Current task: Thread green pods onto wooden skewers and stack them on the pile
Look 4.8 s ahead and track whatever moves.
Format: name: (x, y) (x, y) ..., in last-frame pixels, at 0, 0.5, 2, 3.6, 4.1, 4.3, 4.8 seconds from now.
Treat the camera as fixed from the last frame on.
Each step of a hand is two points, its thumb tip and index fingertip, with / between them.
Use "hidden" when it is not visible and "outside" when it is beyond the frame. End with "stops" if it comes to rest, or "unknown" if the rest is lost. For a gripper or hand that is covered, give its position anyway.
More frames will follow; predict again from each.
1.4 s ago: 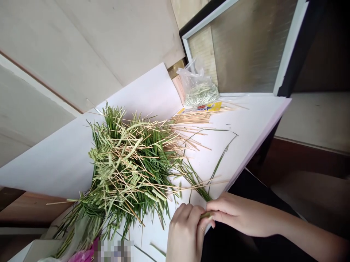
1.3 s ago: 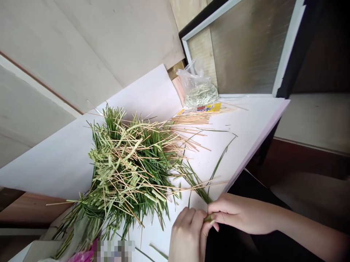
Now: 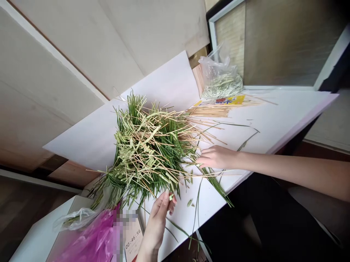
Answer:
long green bean pod: (199, 194) (202, 176) (199, 208) (231, 203) (225, 201) (217, 192) (216, 208)
short green pod piece: hidden hidden hidden (183, 239) (172, 198) (177, 196) (184, 197)
left hand: (170, 194)/(175, 203) (175, 193)/(177, 202) (198, 211)/(196, 209) (183, 238)/(193, 258) (173, 200)/(179, 206) (177, 197)/(177, 195) (211, 216)/(207, 203)
right hand: (200, 166)/(202, 165) (197, 172)/(208, 187) (199, 202)/(214, 210) (230, 205)/(239, 203) (222, 202)/(224, 205) (214, 191)/(220, 208) (205, 197)/(204, 208)

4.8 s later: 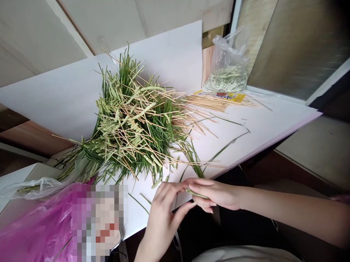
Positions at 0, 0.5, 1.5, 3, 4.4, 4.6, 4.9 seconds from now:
long green bean pod: (197, 194) (190, 198) (202, 245) hidden hidden hidden hidden
left hand: (190, 201)/(188, 189) (193, 199)/(193, 198) (205, 238)/(195, 260) (132, 166)/(139, 169) (123, 173)/(132, 175) (124, 172)/(132, 174) (121, 173)/(130, 175)
right hand: (188, 183)/(184, 194) (189, 191)/(189, 200) (204, 248)/(227, 247) (240, 117)/(241, 117) (220, 119)/(222, 116) (223, 120)/(226, 117) (233, 112)/(236, 109)

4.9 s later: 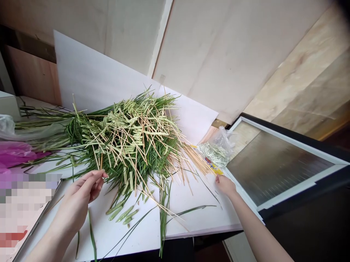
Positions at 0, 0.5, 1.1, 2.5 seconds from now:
wooden skewer: hidden hidden (211, 172) (206, 247)
left hand: (103, 170)/(106, 177) (96, 170)/(100, 177) (99, 171)/(101, 180) (120, 180)/(123, 187)
right hand: (214, 182)/(217, 181) (213, 180)/(216, 178) (212, 178)/(214, 177) (201, 256)/outside

